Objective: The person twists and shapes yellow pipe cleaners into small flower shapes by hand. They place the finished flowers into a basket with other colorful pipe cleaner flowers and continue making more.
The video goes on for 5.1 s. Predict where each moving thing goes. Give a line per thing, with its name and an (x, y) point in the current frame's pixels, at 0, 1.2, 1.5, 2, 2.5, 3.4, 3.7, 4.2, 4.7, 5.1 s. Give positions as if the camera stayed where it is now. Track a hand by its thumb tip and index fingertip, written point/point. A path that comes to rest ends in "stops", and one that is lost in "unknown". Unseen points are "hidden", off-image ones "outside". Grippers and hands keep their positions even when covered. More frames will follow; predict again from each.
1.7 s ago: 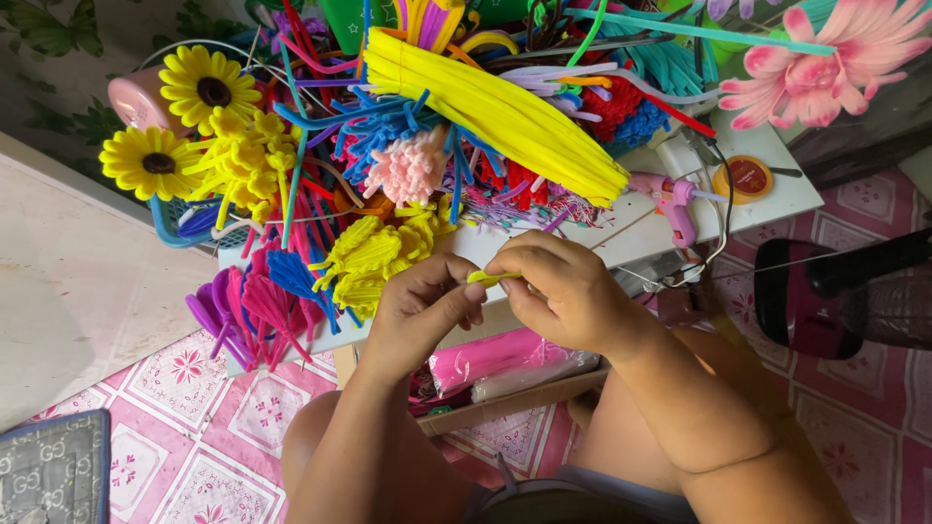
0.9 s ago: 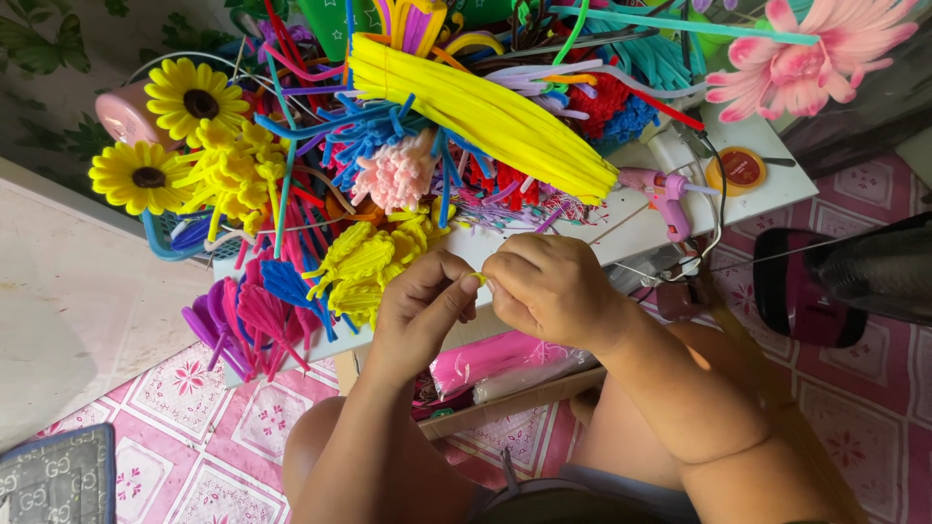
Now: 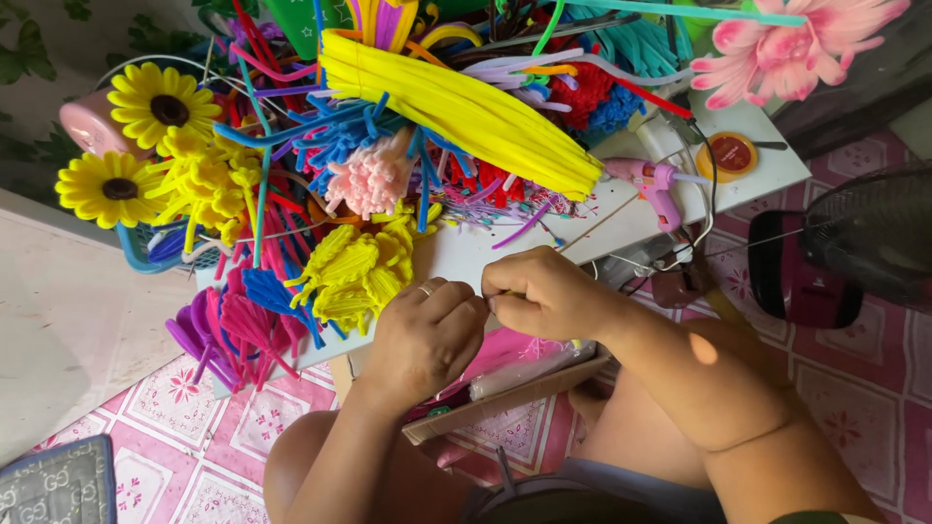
yellow pipe cleaner flower piece: (484, 298) (484, 316) (473, 310) (464, 305) (470, 308) (469, 296) (466, 299) (470, 316) (471, 308) (474, 308)
left hand: (489, 322)/(479, 321) (470, 313)/(469, 317) (471, 311)/(469, 313) (462, 300)/(461, 305) (464, 307)/(455, 316) (480, 298)/(478, 302) (460, 298)/(460, 305) (471, 315)/(471, 318) (466, 316)/(465, 312) (474, 313)/(472, 315)
right hand: (499, 296)/(513, 310) (505, 309)/(495, 324) (480, 314)/(481, 320) (485, 302)/(474, 312) (484, 293)/(488, 297) (475, 288)/(469, 292) (482, 296)/(461, 292) (489, 312)/(477, 312) (484, 302)/(489, 308) (486, 296)/(491, 307)

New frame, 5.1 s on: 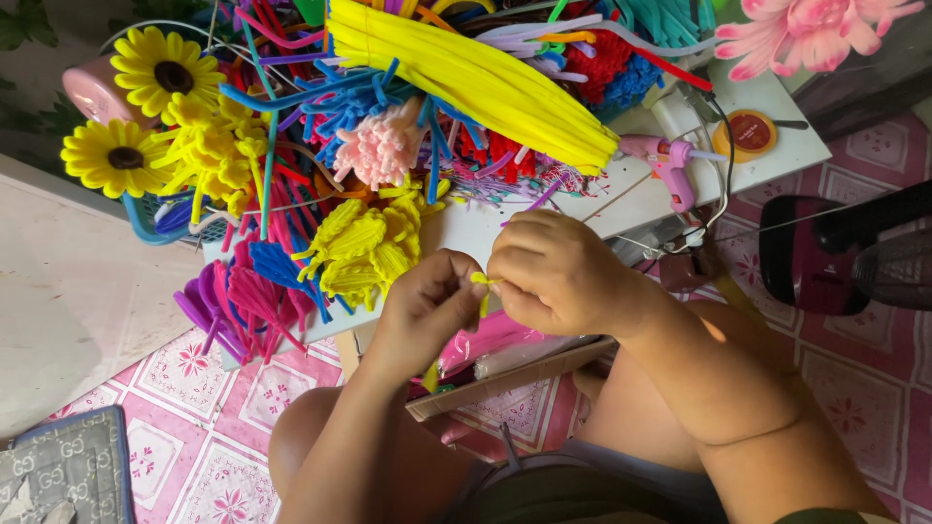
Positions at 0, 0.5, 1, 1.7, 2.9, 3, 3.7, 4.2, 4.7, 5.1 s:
yellow pipe cleaner flower piece: (482, 282) (481, 275) (457, 258) (467, 281) (467, 273) (468, 275) (467, 280) (470, 277) (482, 286) (480, 281)
left hand: (482, 288)/(480, 290) (479, 279)/(475, 281) (455, 260)/(448, 262) (462, 282)/(456, 287) (467, 276)/(461, 281) (469, 279)/(463, 284) (476, 285)/(481, 287) (467, 283)/(473, 288) (485, 290)/(479, 295) (479, 290)/(471, 293)
right hand: (495, 270)/(499, 282) (493, 263)/(497, 270) (470, 272)/(450, 258) (488, 268)/(485, 279) (476, 261)/(470, 260) (476, 264)/(471, 264) (483, 276)/(472, 276) (492, 281)/(476, 267) (495, 272)/(512, 288) (487, 267)/(499, 279)

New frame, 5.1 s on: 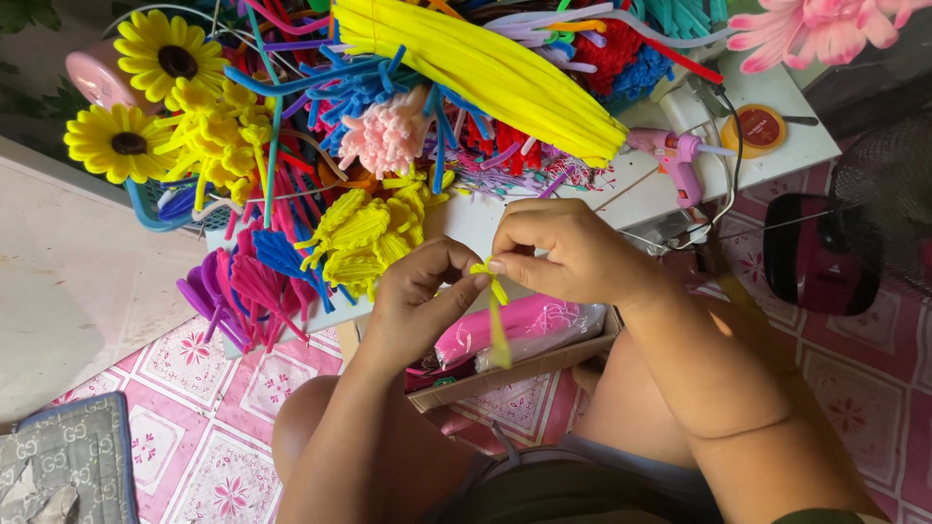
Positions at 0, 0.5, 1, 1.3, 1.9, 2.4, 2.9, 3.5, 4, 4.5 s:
yellow pipe cleaner flower piece: (485, 271) (456, 252) (465, 266) (467, 265) (473, 267) (473, 280) (490, 290) (477, 293) (481, 289) (457, 264)
left hand: (484, 280)/(475, 283) (452, 258)/(446, 262) (464, 270)/(456, 277) (470, 273)/(462, 281) (475, 268)/(465, 278) (482, 299)/(481, 304) (497, 298)/(490, 292) (487, 313)/(495, 306) (478, 294)/(474, 298) (458, 273)/(454, 276)
right hand: (492, 257)/(505, 269) (468, 277)/(459, 267) (484, 250)/(489, 250) (476, 248)/(477, 250) (486, 255)/(476, 258) (491, 267)/(471, 268) (495, 273)/(502, 281) (497, 284)/(496, 289) (486, 275)/(513, 287) (481, 273)/(472, 264)

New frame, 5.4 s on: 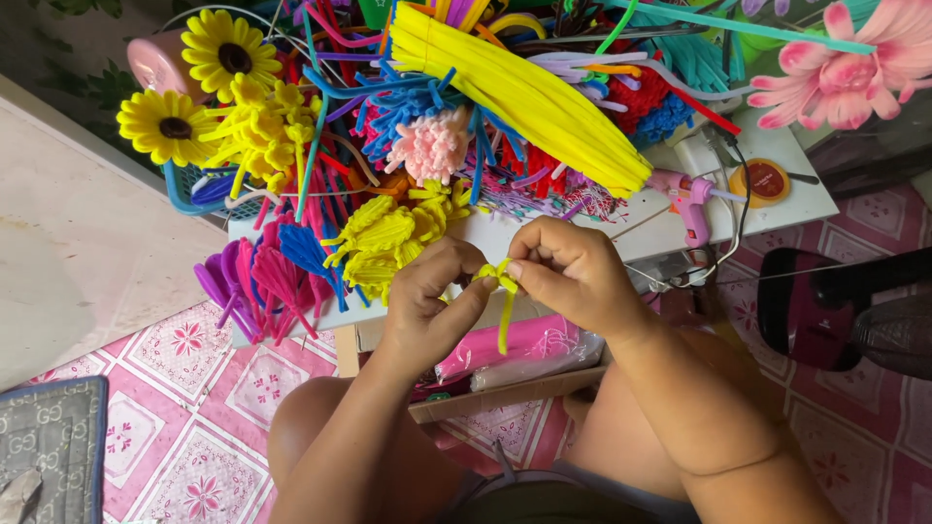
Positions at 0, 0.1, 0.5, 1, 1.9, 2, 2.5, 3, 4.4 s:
yellow pipe cleaner flower piece: (497, 274) (497, 276) (497, 283) (486, 288) (490, 295) (488, 292) (484, 262) (479, 257) (498, 247)
left hand: (492, 277)/(485, 283) (497, 277)/(488, 285) (499, 297)/(489, 292) (492, 304)/(491, 297) (490, 303)/(487, 294) (491, 301)/(481, 293) (484, 261)/(485, 288) (485, 271)/(473, 267) (485, 265)/(491, 265)
right hand: (513, 266)/(511, 269) (514, 266)/(511, 265) (513, 268)/(510, 268) (509, 284)/(501, 288) (503, 285)/(506, 301) (503, 286)/(498, 292) (499, 262)/(492, 257) (498, 250)/(496, 258) (503, 250)/(511, 255)

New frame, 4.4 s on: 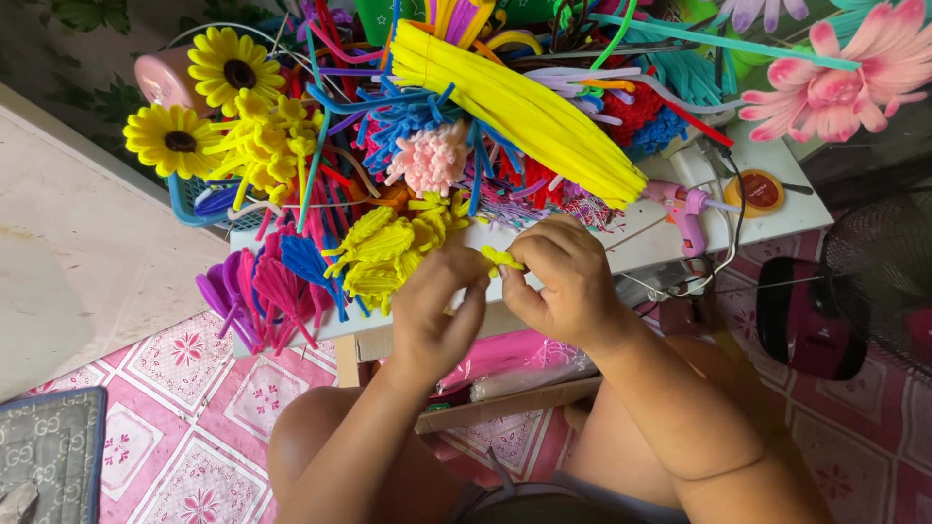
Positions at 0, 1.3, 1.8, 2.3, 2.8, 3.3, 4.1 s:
yellow pipe cleaner flower piece: (498, 259) (499, 269) (497, 275) (504, 275) (488, 268) (484, 264) (487, 276)
left hand: (485, 277)/(491, 277) (489, 275)/(489, 280) (482, 275)/(491, 286) (506, 297)/(494, 294) (494, 284)/(475, 277) (475, 274)/(477, 272) (482, 286)/(478, 286)
right hand: (503, 262)/(512, 267) (505, 270)/(514, 272) (505, 274)/(514, 278) (511, 274)/(522, 282) (510, 267)/(503, 267) (500, 271)/(496, 255) (493, 276)/(502, 285)

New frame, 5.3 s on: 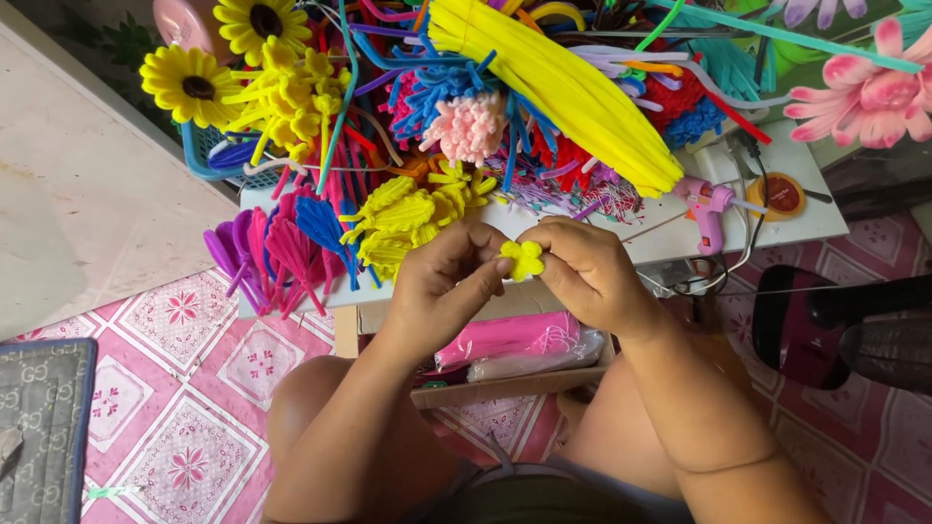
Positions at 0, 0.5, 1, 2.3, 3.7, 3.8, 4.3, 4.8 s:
left hand: (509, 264)/(506, 256) (505, 264)/(500, 262) (504, 269)/(490, 276) (499, 268)/(489, 288) (502, 262)/(501, 276) (500, 265)/(494, 268) (495, 264)/(483, 279) (482, 250)/(490, 276)
right hand: (540, 250)/(518, 262) (529, 255)/(508, 258) (520, 262)/(501, 278) (523, 267)/(511, 273) (518, 261)/(507, 248) (513, 262)/(505, 247) (504, 272)/(502, 262) (510, 258)/(507, 252)

